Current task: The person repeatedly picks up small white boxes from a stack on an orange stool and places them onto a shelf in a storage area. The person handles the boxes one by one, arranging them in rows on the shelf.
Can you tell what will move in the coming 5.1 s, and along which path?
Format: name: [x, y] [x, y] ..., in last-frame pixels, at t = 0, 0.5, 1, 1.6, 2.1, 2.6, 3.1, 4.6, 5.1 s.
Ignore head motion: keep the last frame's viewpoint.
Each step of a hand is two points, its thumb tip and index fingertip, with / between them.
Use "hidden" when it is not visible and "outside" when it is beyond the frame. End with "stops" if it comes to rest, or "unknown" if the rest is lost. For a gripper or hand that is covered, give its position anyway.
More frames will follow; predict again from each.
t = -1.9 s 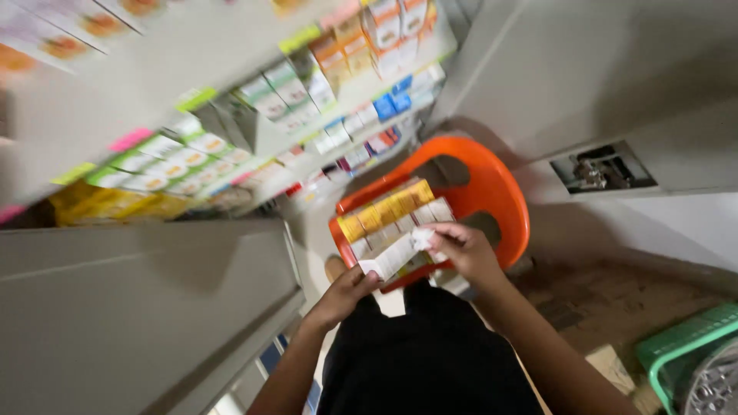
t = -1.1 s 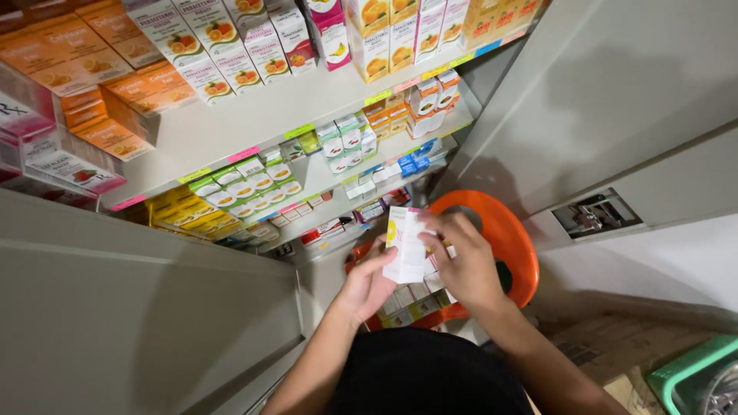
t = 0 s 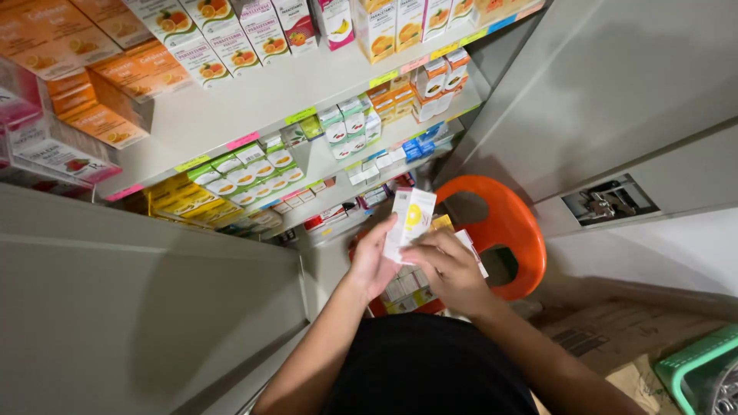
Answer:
small white box with yellow and pink print: [409, 225] [403, 241] [402, 240] [393, 241] [397, 239] [388, 231] [388, 234] [315, 143] outside
small crumpled white wipe: [407, 250] hidden hidden hidden hidden [390, 239] [395, 243] hidden hidden
left hand: [394, 212]/[419, 217] [391, 222]/[413, 232] [388, 224]/[409, 228] [383, 217]/[407, 224] [383, 221]/[405, 229] [381, 216]/[401, 227] [379, 219]/[393, 228] [278, 127]/[302, 93] outside
right hand: [409, 254]/[400, 255] [416, 243]/[403, 241] [419, 240]/[410, 235] [426, 224]/[427, 225] [394, 261]/[388, 260] [395, 250]/[388, 250] [400, 255]/[392, 252] [336, 214]/[330, 160] outside

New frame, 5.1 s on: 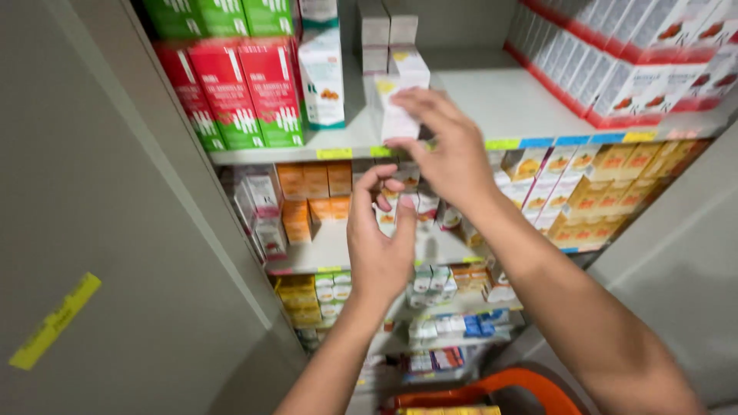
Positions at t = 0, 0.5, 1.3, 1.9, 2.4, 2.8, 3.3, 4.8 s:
small white box with yellow and pink print: [395, 110] [366, 85] [363, 77] [372, 81] hidden hidden hidden hidden
small white box with yellow and pink print: hidden hidden hidden hidden hidden hidden outside [484, 389]
left hand: [407, 200]/[392, 167] [406, 123]/[386, 90] [394, 126]/[372, 83] [403, 118]/[375, 69] [473, 329]/[491, 326] outside outside [462, 407]/[467, 372]
right hand: [390, 144]/[391, 103] [401, 100]/[405, 59] [400, 116]/[403, 77] [428, 103]/[434, 49] [503, 319]/[491, 313] outside outside [494, 396]/[498, 389]

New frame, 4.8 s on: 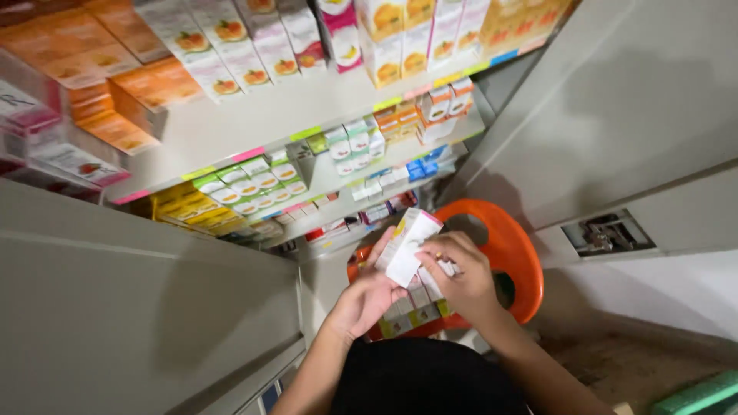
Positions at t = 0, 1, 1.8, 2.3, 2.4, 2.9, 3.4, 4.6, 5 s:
small white box with yellow and pink print: [408, 247] [394, 241] [400, 259] [398, 262] [396, 264] [391, 255] [399, 257] [362, 262] [352, 211]
small crumpled white wipe: [417, 250] [435, 215] hidden hidden hidden [424, 221] hidden [464, 267] hidden
left hand: [386, 275]/[391, 231] [377, 248]/[393, 220] [387, 238]/[405, 251] [389, 240]/[408, 248] [390, 240]/[410, 248] [384, 229]/[409, 243] [387, 231]/[410, 247] [353, 242]/[358, 242] [336, 190]/[335, 178]
right hand: [418, 254]/[420, 247] [437, 214]/[440, 208] [415, 246]/[403, 244] [397, 275]/[387, 279] [419, 245]/[409, 243] [429, 225]/[434, 218] [415, 236]/[408, 234] [457, 268]/[465, 267] [385, 263]/[387, 212]

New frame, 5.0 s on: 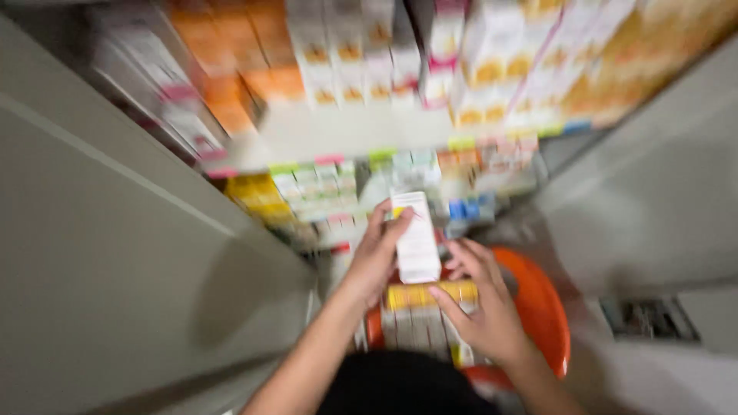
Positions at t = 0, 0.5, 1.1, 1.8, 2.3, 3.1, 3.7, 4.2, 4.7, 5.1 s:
small white box with yellow and pink print: [415, 236] outside outside outside outside hidden hidden hidden hidden hidden
small white box with yellow and pink print: hidden hidden hidden hidden hidden [490, 325] [484, 345] [443, 348] [402, 326] [418, 303]
small crumpled white wipe: hidden hidden hidden hidden hidden hidden [463, 325] [466, 319] [469, 314] [440, 326]
left hand: [409, 214]/[406, 204] outside outside outside outside [430, 243]/[429, 261] [488, 357]/[476, 339] [437, 342]/[435, 351] [394, 331]/[400, 302] [414, 277]/[434, 295]
right hand: [436, 291]/[450, 245] outside outside outside outside [500, 340]/[494, 319] [485, 354]/[491, 335] [466, 363]/[453, 349] [468, 320]/[467, 313] [426, 313]/[433, 309]

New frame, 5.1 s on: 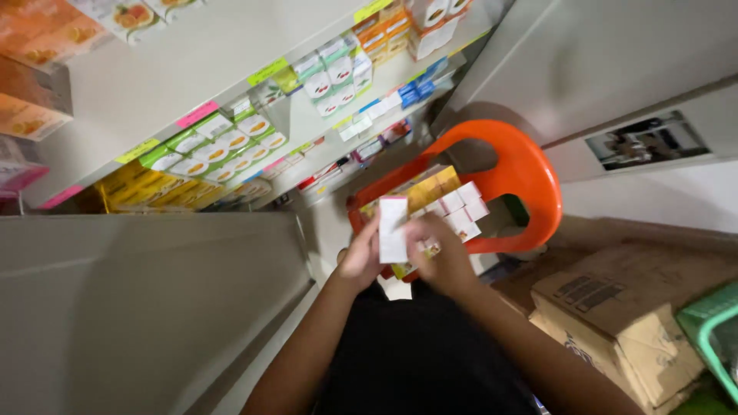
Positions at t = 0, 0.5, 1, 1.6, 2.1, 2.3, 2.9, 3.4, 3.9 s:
small white box with yellow and pink print: [393, 229] [427, 213] [398, 233] [402, 235] [404, 222] [406, 228] [404, 224] [406, 238] [385, 227]
small crumpled white wipe: [424, 244] [411, 247] [401, 265] [429, 249] [454, 234] [436, 239] [445, 244] [390, 277] [443, 218]
left hand: [377, 206]/[408, 214] [408, 192]/[431, 197] [378, 197]/[425, 203] [380, 193]/[420, 211] [380, 194]/[406, 197] [392, 191]/[419, 204] [384, 186]/[419, 197] [394, 182]/[436, 206] [358, 208]/[389, 214]
right hand: [403, 242]/[409, 236] [417, 251]/[420, 247] [401, 271]/[403, 267] [411, 215]/[411, 212] [435, 226]/[426, 229] [407, 232]/[409, 239] [415, 240]/[411, 238] [393, 283]/[396, 279] [441, 217]/[447, 215]

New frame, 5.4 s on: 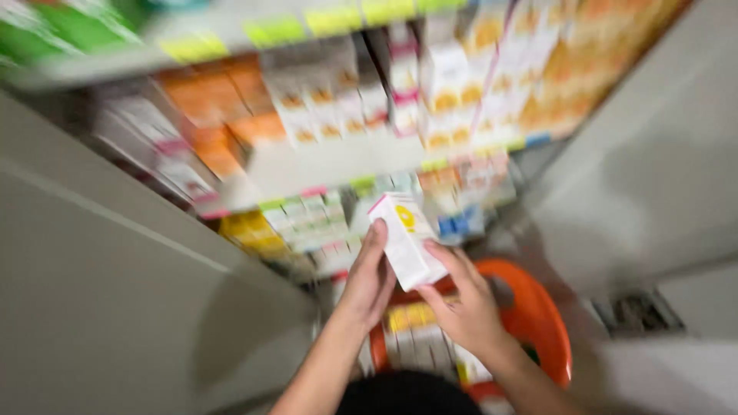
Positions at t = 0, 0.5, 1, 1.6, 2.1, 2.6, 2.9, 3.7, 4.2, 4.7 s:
small white box with yellow and pink print: [407, 240] outside outside outside outside hidden hidden hidden hidden hidden
small white box with yellow and pink print: hidden hidden hidden hidden hidden hidden [495, 326] [508, 346] [420, 377] [406, 330]
small crumpled white wipe: hidden hidden hidden hidden hidden hidden hidden hidden [467, 318] [459, 332]
left hand: [379, 222]/[404, 206] outside outside outside outside [418, 175]/[389, 114] [412, 323]/[409, 295] [479, 348]/[475, 353] [419, 344]/[431, 360] [396, 325]/[408, 330]
right hand: [420, 284]/[427, 247] outside outside outside outside unknown

